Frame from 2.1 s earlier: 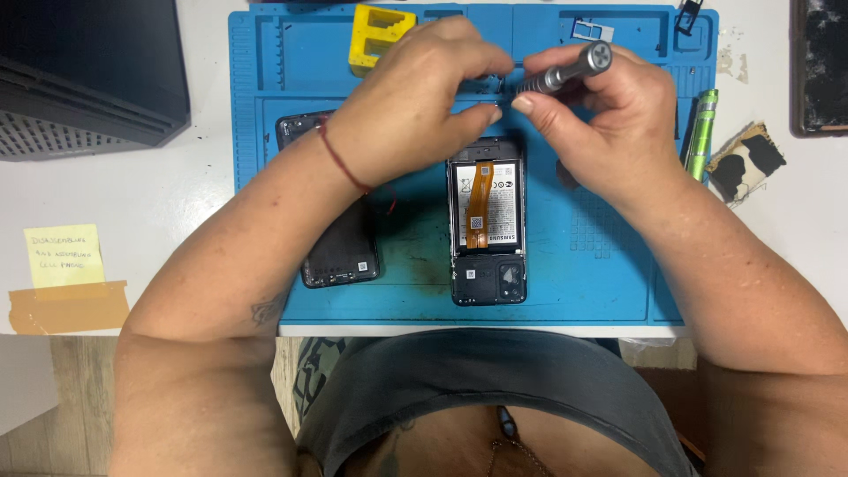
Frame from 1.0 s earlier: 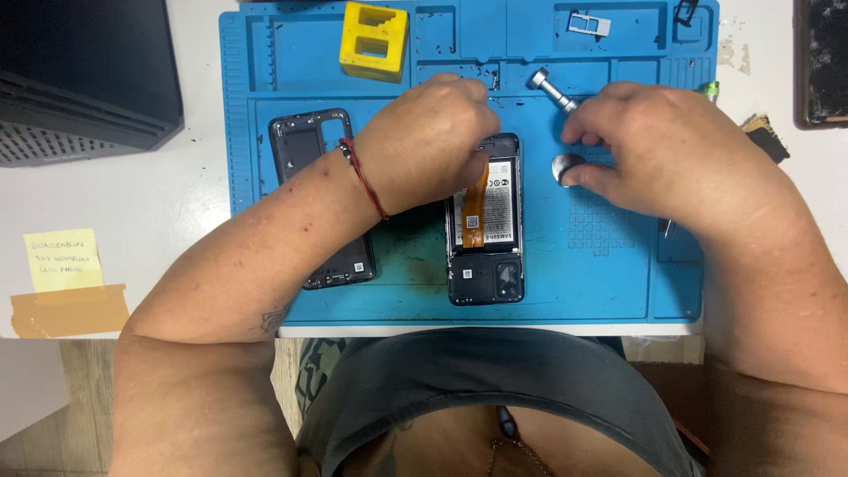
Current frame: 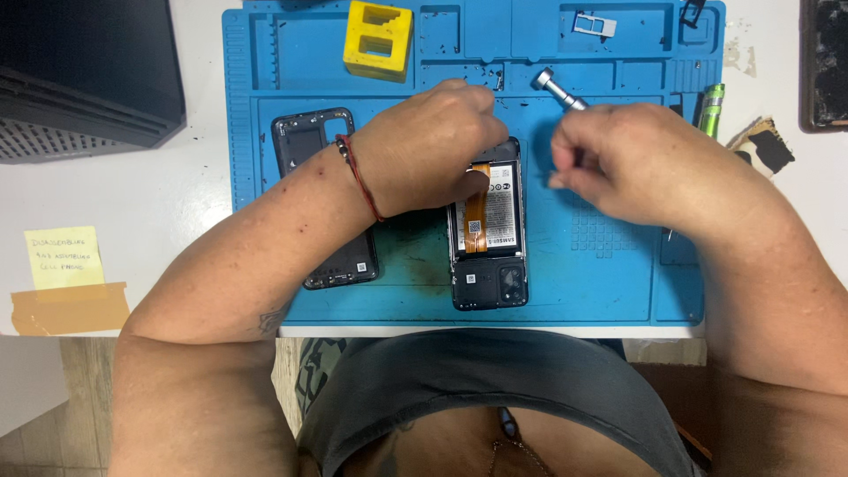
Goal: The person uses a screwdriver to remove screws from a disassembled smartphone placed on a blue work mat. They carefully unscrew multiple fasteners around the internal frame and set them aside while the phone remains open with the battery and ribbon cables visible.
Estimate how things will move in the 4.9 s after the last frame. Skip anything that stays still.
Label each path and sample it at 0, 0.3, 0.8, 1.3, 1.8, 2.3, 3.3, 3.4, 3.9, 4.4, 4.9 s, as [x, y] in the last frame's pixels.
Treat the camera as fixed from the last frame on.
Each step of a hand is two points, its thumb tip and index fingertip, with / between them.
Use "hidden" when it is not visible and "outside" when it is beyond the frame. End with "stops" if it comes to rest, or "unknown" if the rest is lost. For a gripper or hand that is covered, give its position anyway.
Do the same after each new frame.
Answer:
silver precision screwdriver: [575, 106] [575, 106] [575, 106] [575, 106] [575, 106] [575, 106] [575, 106] [575, 106] [575, 106] [575, 106] [595, 131]
opened smartphone with exposed battery: [488, 224] [485, 224] [485, 224] [486, 223] [489, 222] [486, 221] [489, 230] [486, 228] [482, 219] [495, 228] [500, 209]
metal pry pick: [541, 161] [521, 154] [515, 158] hidden hidden hidden hidden hidden hidden [564, 165] [564, 165]
small black speaker cover: [502, 151] [502, 151] [502, 151] [486, 152] [481, 145] [417, 179] [398, 172] stops
left hand: [481, 181]/[479, 151] [481, 181]/[480, 151] [481, 181]/[480, 150] [475, 182]/[473, 154] [473, 154]/[479, 146] [386, 148]/[408, 164] [455, 260]/[524, 232] [469, 228]/[522, 223] [489, 239]/[508, 236] [491, 253]/[520, 245] [503, 181]/[528, 116]
right hand: [558, 186]/[569, 176] [528, 155]/[522, 147] [529, 160]/[524, 157] [519, 179]/[531, 186] [517, 162]/[533, 175] [557, 165]/[540, 152] [554, 152]/[547, 112] [551, 151]/[548, 111] [551, 144]/[547, 106] [554, 142]/[554, 104] [589, 105]/[600, 76]

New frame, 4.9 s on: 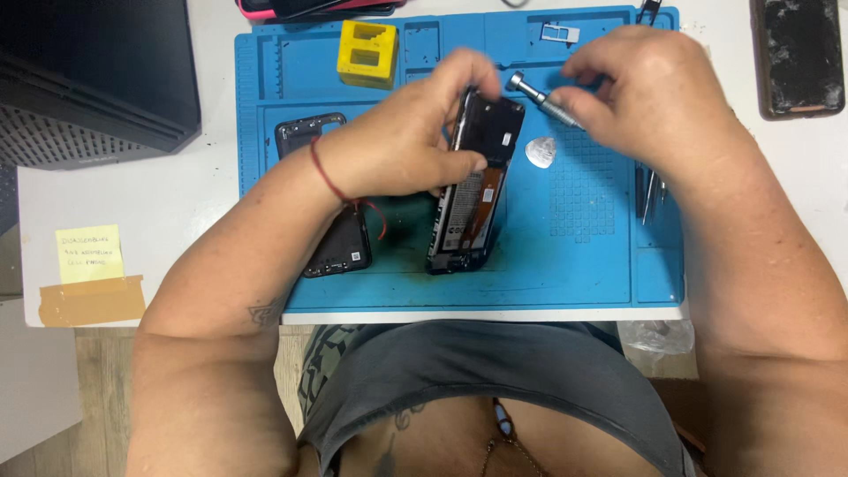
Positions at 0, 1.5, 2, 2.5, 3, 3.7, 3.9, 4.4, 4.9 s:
silver precision screwdriver: [549, 106] [523, 70] [515, 75] hidden hidden hidden hidden hidden hidden
left hand: [476, 160]/[492, 99] [440, 212]/[466, 145] [503, 120]/[505, 57] [551, 80]/[542, 86] [543, 73]/[534, 75] [546, 67]/[535, 62] [537, 59]/[530, 48] [550, 69]/[540, 57] [546, 69]/[538, 72]
right hand: [556, 97]/[564, 71] [529, 96]/[536, 70] [509, 107]/[518, 84] [533, 114]/[528, 105] [538, 110]/[536, 110] [522, 86]/[548, 60] [527, 101]/[576, 20] [540, 91]/[551, 24] [520, 108]/[527, 94]

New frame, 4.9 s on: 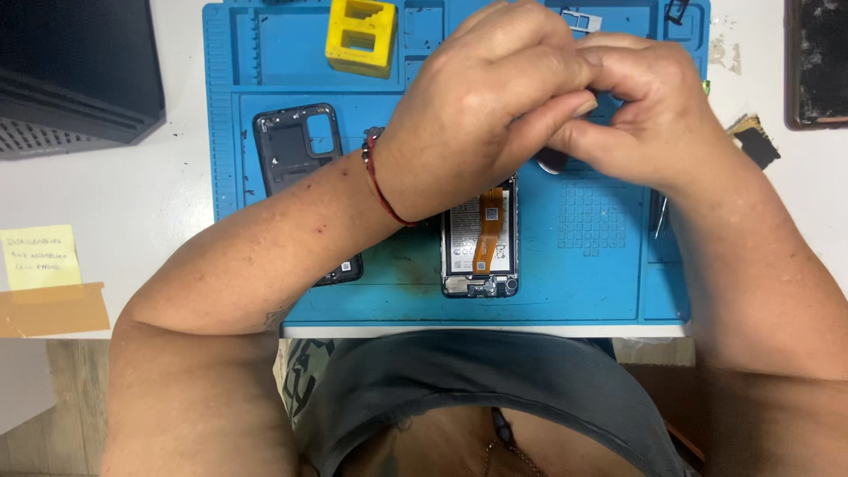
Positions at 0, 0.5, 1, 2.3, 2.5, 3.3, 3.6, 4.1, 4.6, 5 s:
silver precision screwdriver: hidden hidden hidden hidden hidden [572, 72] [577, 72] [560, 92] [546, 94] [542, 94]
left hand: [588, 87]/[575, 87] [585, 86]/[585, 75] [582, 84]/[579, 74] [582, 91]/[602, 79] [572, 84]/[602, 79] [513, 120]/[519, 78] [511, 113]/[502, 108] [469, 95]/[473, 103] [469, 100]/[466, 104] [487, 89]/[485, 87]
right hand: [537, 115]/[547, 99] [539, 111]/[547, 99] [542, 110]/[547, 97] [529, 121]/[547, 66] [542, 116]/[547, 99] [539, 86]/[555, 56] [536, 86]/[556, 54] [525, 110]/[535, 81] [513, 112]/[523, 87] [510, 110]/[520, 89]

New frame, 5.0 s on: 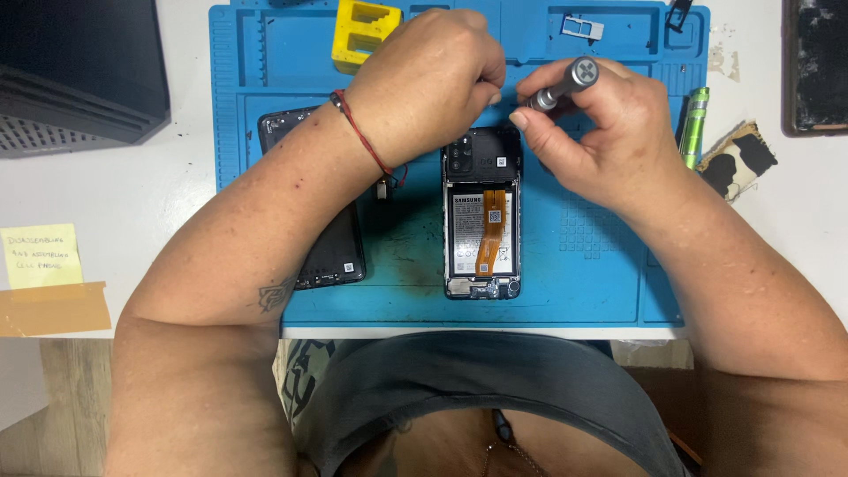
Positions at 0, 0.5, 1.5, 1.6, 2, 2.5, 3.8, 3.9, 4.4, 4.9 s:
left hand: [492, 91]/[490, 89] [489, 93]/[489, 92] [558, 94]/[567, 80] [565, 100]/[575, 89] [556, 85]/[564, 70] [557, 88]/[565, 65] [570, 84]/[596, 50] [571, 95]/[587, 51] [485, 103]/[488, 112] [481, 94]/[486, 106]
right hand: [516, 112]/[527, 91] [514, 113]/[526, 92] [528, 109]/[538, 91] [532, 119]/[547, 115] [524, 104]/[555, 63] [548, 90]/[589, 6] [542, 106]/[548, 101] [546, 103]/[588, 115] [529, 108]/[536, 79] [529, 108]/[537, 81]

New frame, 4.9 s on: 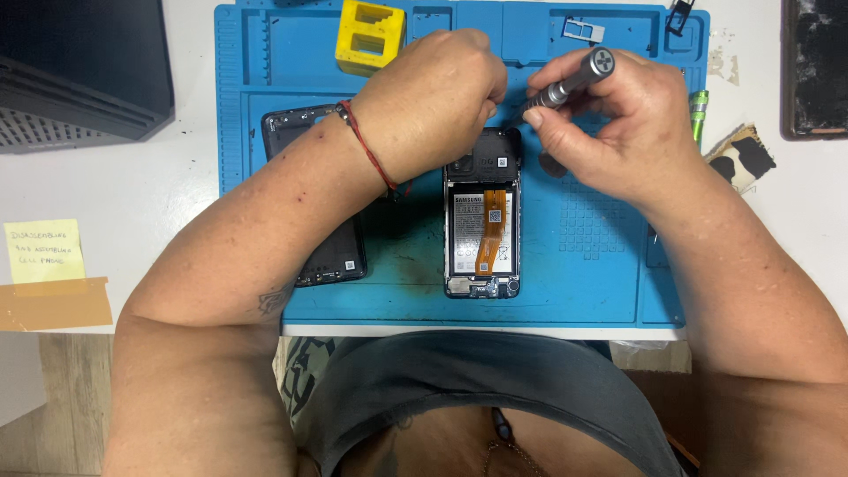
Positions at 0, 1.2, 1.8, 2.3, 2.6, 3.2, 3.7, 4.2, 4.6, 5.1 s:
silver precision screwdriver: [558, 93] [551, 101] [565, 85] [542, 88] [541, 92] [536, 111] [522, 141] [538, 122] [536, 106] [535, 108]
opened smartphone with exposed battery: [482, 212] [482, 212] [482, 212] [480, 214] [487, 220] [497, 235] stops
left hand: [484, 96]/[488, 108] [487, 104]/[489, 109] [495, 117]/[492, 115] [434, 144]/[433, 128] [441, 166]/[441, 141] [449, 181]/[448, 158] [488, 159]/[511, 121] [561, 146]/[534, 127] [568, 126]/[558, 105] [577, 127]/[552, 110]
right hand: [531, 110]/[539, 84] [525, 117]/[534, 93] [539, 97]/[551, 66] [521, 100]/[522, 80] [522, 106]/[521, 82] [518, 130]/[517, 104] [497, 166]/[507, 134] [486, 159]/[540, 104] [492, 191]/[547, 48] [552, 105]/[598, 13]

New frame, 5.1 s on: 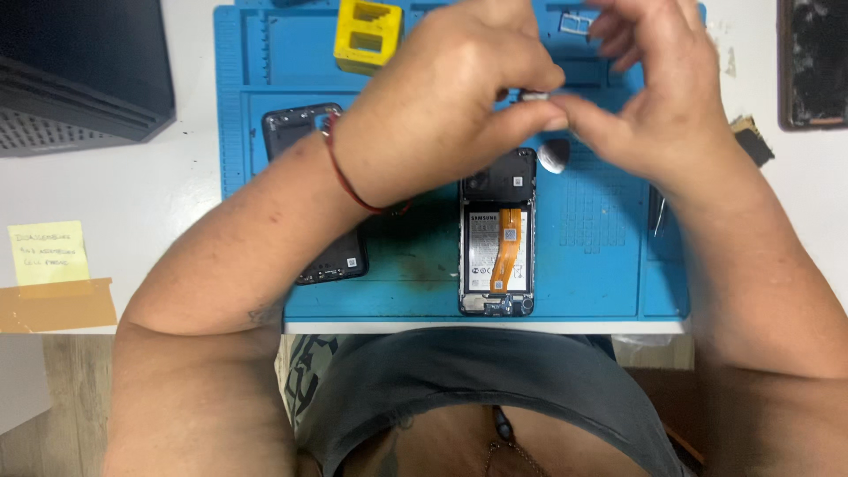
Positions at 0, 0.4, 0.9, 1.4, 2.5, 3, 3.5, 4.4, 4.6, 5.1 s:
silver precision screwdriver: [530, 98] [532, 102] [536, 114] hidden hidden [548, 95] [570, 81] [507, 122] [501, 126] [488, 109]
left hand: [573, 117]/[547, 100] [553, 120]/[538, 112] [547, 123]/[567, 116] [547, 118]/[567, 132] [545, 119]/[608, 111] [492, 109]/[508, 82] [481, 104]/[481, 105] [468, 81]/[482, 85] [488, 68]/[492, 71] [508, 118]/[528, 93]
right hand: [547, 97]/[591, 2] [520, 126]/[530, 118] [531, 139]/[533, 137] [542, 144]/[532, 144] [524, 133]/[526, 121] [507, 114]/[525, 80] [524, 96]/[543, 71] [475, 141]/[483, 115] [462, 149]/[478, 121] [456, 140]/[472, 125]

